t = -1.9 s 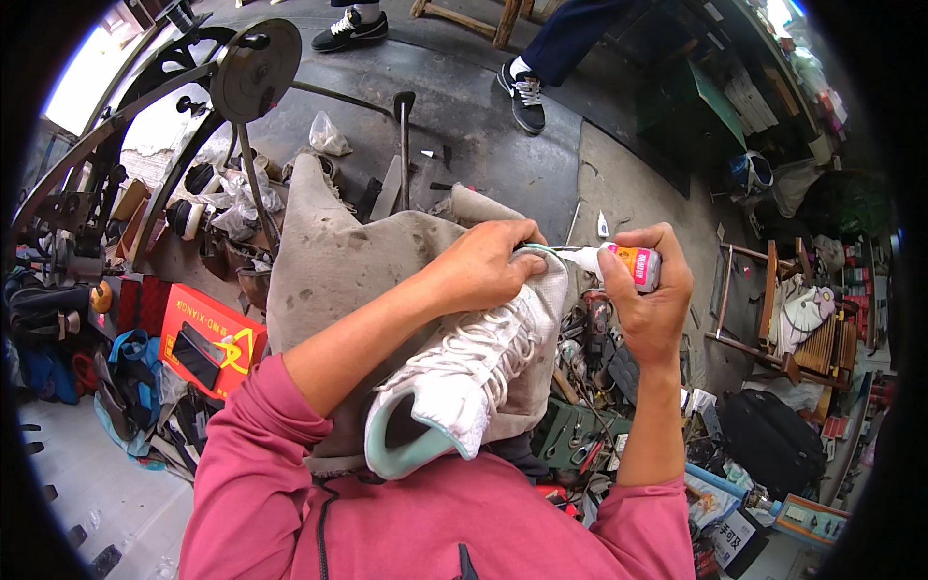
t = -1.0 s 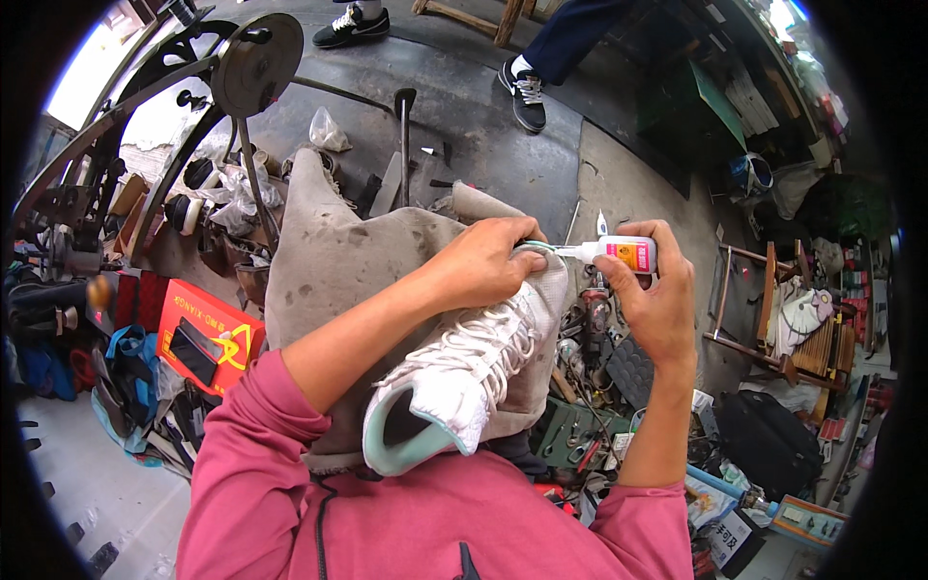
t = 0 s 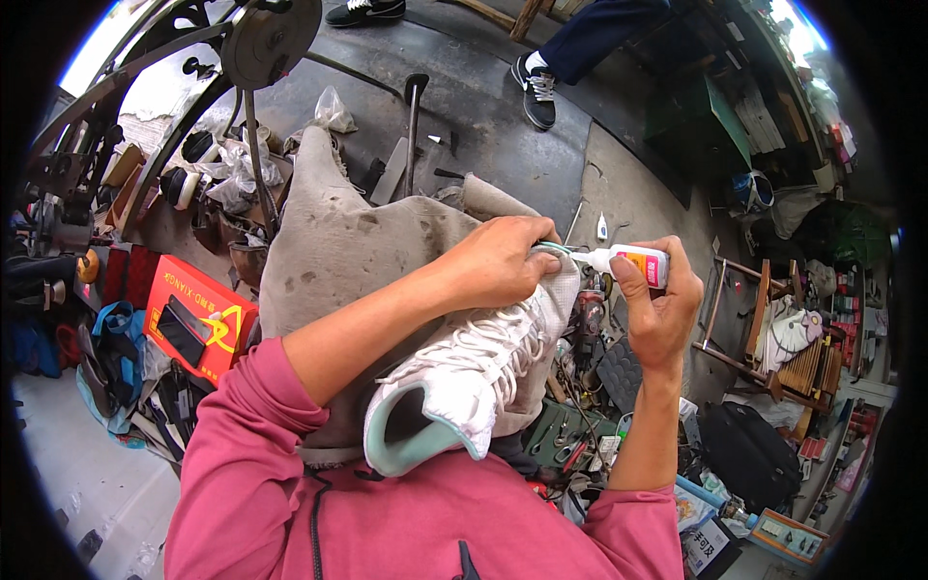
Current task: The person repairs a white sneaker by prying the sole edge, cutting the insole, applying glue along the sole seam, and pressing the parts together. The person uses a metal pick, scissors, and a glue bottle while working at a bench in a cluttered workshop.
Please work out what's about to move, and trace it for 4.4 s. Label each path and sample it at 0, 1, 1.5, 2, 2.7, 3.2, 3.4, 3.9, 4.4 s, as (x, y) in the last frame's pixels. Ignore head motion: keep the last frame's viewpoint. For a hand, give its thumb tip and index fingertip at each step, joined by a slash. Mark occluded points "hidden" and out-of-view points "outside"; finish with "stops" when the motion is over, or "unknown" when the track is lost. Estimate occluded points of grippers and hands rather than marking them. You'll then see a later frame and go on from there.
white sneaker with mint trim: (477, 360) (474, 360) (472, 357) (464, 363) (466, 353) (466, 350) (466, 349) (466, 346) (466, 341)
small white glue bottle: (628, 264) (629, 268) (632, 279) (631, 285) (621, 294) (619, 302) (618, 306) (614, 308) (614, 315)
left hand: (553, 262)/(548, 248) (552, 264)/(550, 250) (551, 264)/(548, 251) (570, 304)/(552, 245) (544, 292)/(556, 242) stops
right hand: (616, 255)/(636, 255) (616, 260)/(635, 259) (620, 270)/(638, 269) (619, 277)/(637, 277) (608, 286)/(628, 285) (609, 294)/(628, 294) (610, 298)/(626, 298) (605, 302)/(621, 300) (616, 309)/(614, 310)

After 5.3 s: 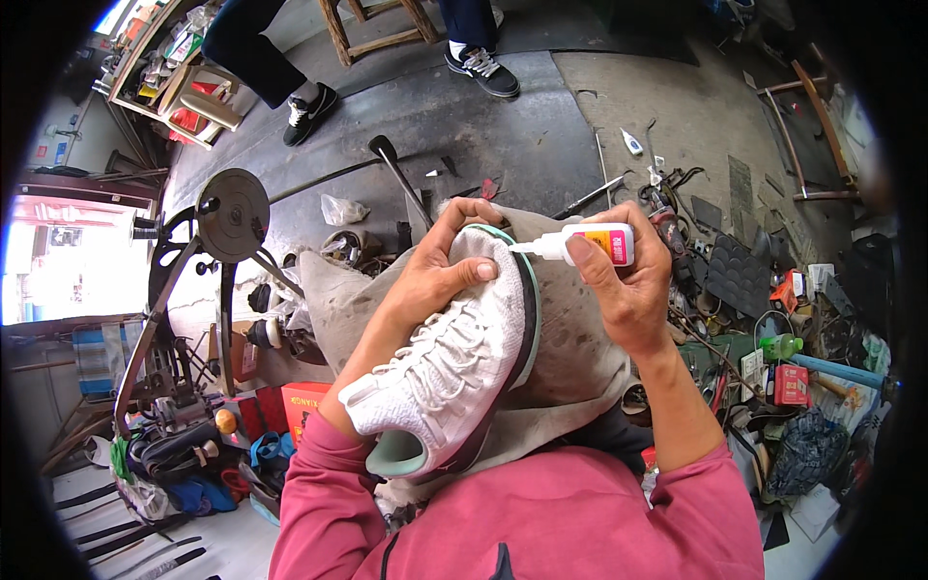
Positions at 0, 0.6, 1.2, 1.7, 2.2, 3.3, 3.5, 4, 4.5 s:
white sneaker with mint trim: (454, 352) (456, 354) (453, 355) (452, 356) (452, 358) (486, 368) stops
small white glue bottle: (584, 244) (593, 265) (599, 276) (597, 299) (599, 317) (607, 275) (607, 267) (591, 264) (594, 262)
left hand: (501, 268)/(492, 217) (502, 269)/(497, 220) (500, 266)/(495, 219) (499, 266)/(493, 220) (498, 267)/(493, 219) (484, 270)/(509, 223) (494, 284)/(514, 225) (513, 263)/(512, 234) (505, 255)/(508, 239)
right hand: (570, 242)/(586, 239) (574, 263)/(598, 251) (580, 272)/(606, 265) (578, 297)/(602, 289) (581, 317)/(606, 308) (589, 292)/(589, 267) (584, 282)/(583, 259) (561, 272)/(562, 257) (562, 268)/(567, 254)

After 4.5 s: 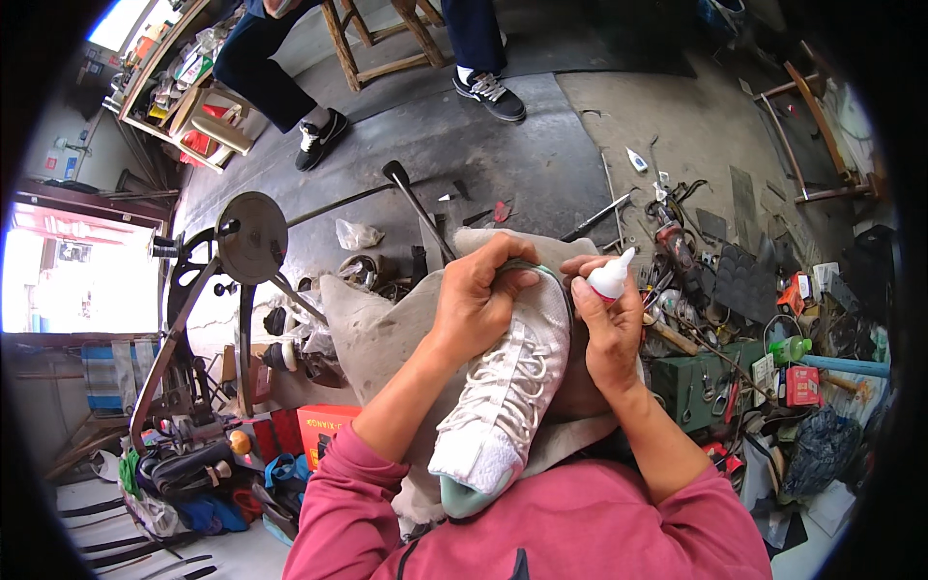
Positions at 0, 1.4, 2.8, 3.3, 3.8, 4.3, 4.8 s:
white sneaker with mint trim: (508, 384) (442, 386) (435, 411) (450, 389) (455, 380) (460, 379) (465, 382)
small white glue bottle: (609, 278) (709, 381) stops
left hand: (525, 276)/(527, 260) (401, 258)/(398, 250) (407, 299)/(393, 291) (439, 287)/(424, 277) (453, 280)/(428, 271) (463, 271)/(440, 267) (465, 270)/(437, 256)
right hand: (579, 286)/(583, 273) (699, 380)/(709, 373) (415, 327)/(419, 284) (444, 298)/(451, 275) (460, 291)/(466, 270) (465, 285)/(473, 263) (470, 284)/(478, 261)

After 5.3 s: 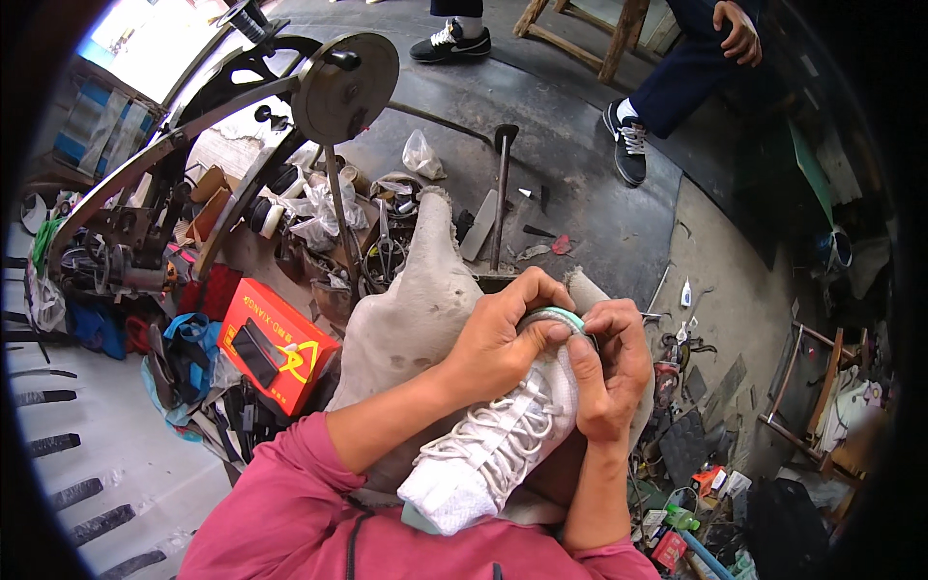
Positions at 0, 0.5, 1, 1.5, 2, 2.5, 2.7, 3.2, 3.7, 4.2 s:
white sneaker with mint trim: (500, 428) (509, 425) (510, 421) (512, 423) (513, 423) (509, 423) (507, 423) (499, 434) (501, 437) (487, 440)
left hand: (562, 331)/(563, 303) (569, 323)/(561, 292) (574, 324)/(556, 297) (578, 326)/(566, 304) (579, 326)/(568, 301) (575, 327)/(568, 303) (565, 327)/(563, 303) (536, 307)/(537, 278) (537, 300)/(538, 264) (514, 287)/(521, 280)
right hand: (572, 342)/(593, 328) (573, 346)/(611, 317) (582, 348)/(613, 329) (586, 343)/(618, 331) (586, 344)/(617, 333) (585, 344)/(615, 335) (583, 338)/(607, 334) (571, 327)/(590, 315) (571, 325)/(590, 310) (562, 323)/(585, 305)

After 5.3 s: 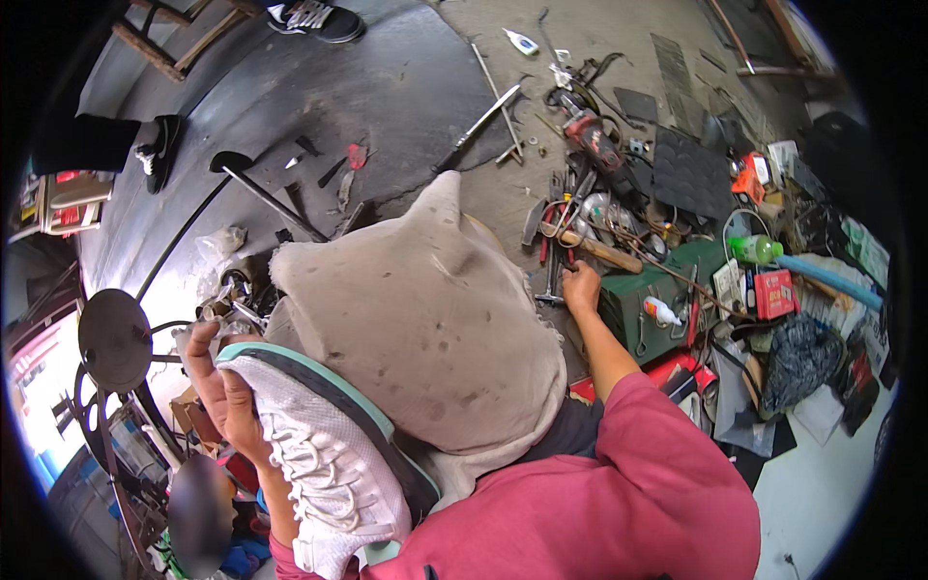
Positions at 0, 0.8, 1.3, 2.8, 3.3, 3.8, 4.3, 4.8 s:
white sneaker with mint trim: (326, 452) (345, 447) (369, 451) (376, 463) (376, 462) (367, 461) (349, 462) (342, 461)
thin metal pick with loop end: hidden (568, 194) (269, 332) (210, 324) (173, 345) (233, 272) (260, 274) (332, 249)
left hand: (227, 363)/(209, 322) (273, 337)/(245, 288) (293, 344)/(246, 291) (288, 356)/(238, 296) (288, 353)/(235, 296) (293, 349)/(235, 297) (288, 359)/(238, 299) (280, 360)/(241, 302)
right hand: (565, 270)/(570, 267) (596, 243)/(578, 206) (205, 556)/(212, 325) (76, 381)/(151, 307) (58, 379)/(118, 335) (37, 278)/(159, 231) (133, 243)/(238, 231) (328, 138)/(339, 189)

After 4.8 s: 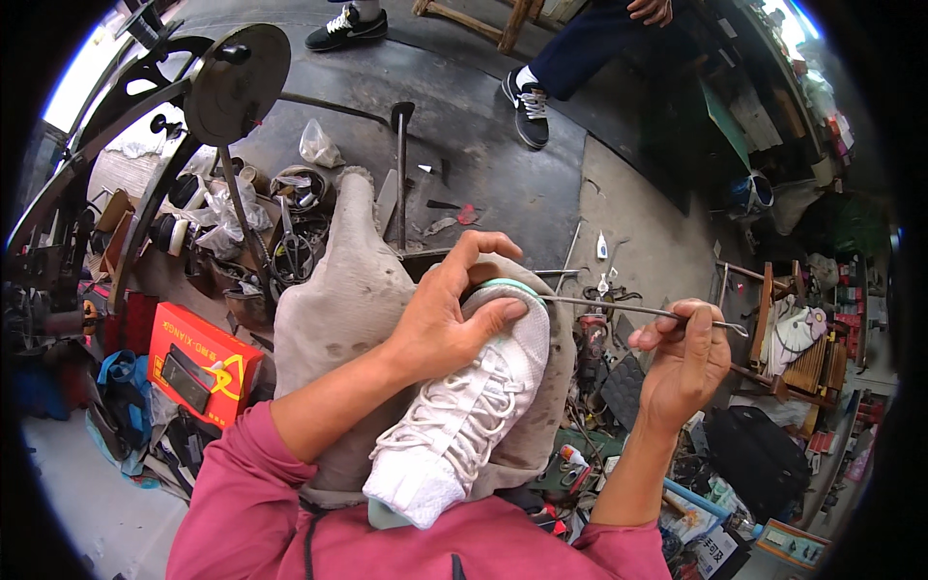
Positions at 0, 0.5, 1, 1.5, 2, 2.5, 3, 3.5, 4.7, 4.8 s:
white sneaker with mint trim: (465, 406) (461, 403) (455, 399) (475, 404) (508, 394) (511, 400) (511, 396) (508, 384) (533, 361) (532, 362)
thin metal pick with loop end: (642, 309) (671, 325) hidden hidden hidden hidden hidden hidden hidden hidden
left hand: (527, 312)/(513, 256) (522, 306)/(506, 277) (492, 300)/(489, 281) (533, 289)/(520, 263) (553, 295)/(544, 275) (560, 297)/(546, 285) (535, 285)/(520, 247) (243, 379)/(227, 385) stops
right hand: (709, 314)/(679, 308) (716, 343)/(694, 333) (552, 349)/(550, 351) (576, 322)/(576, 317) (563, 306)/(581, 281) (550, 309)/(569, 286) (555, 282)/(571, 289) (542, 292)/(565, 299) (568, 271)/(579, 274) (568, 271)/(578, 273)

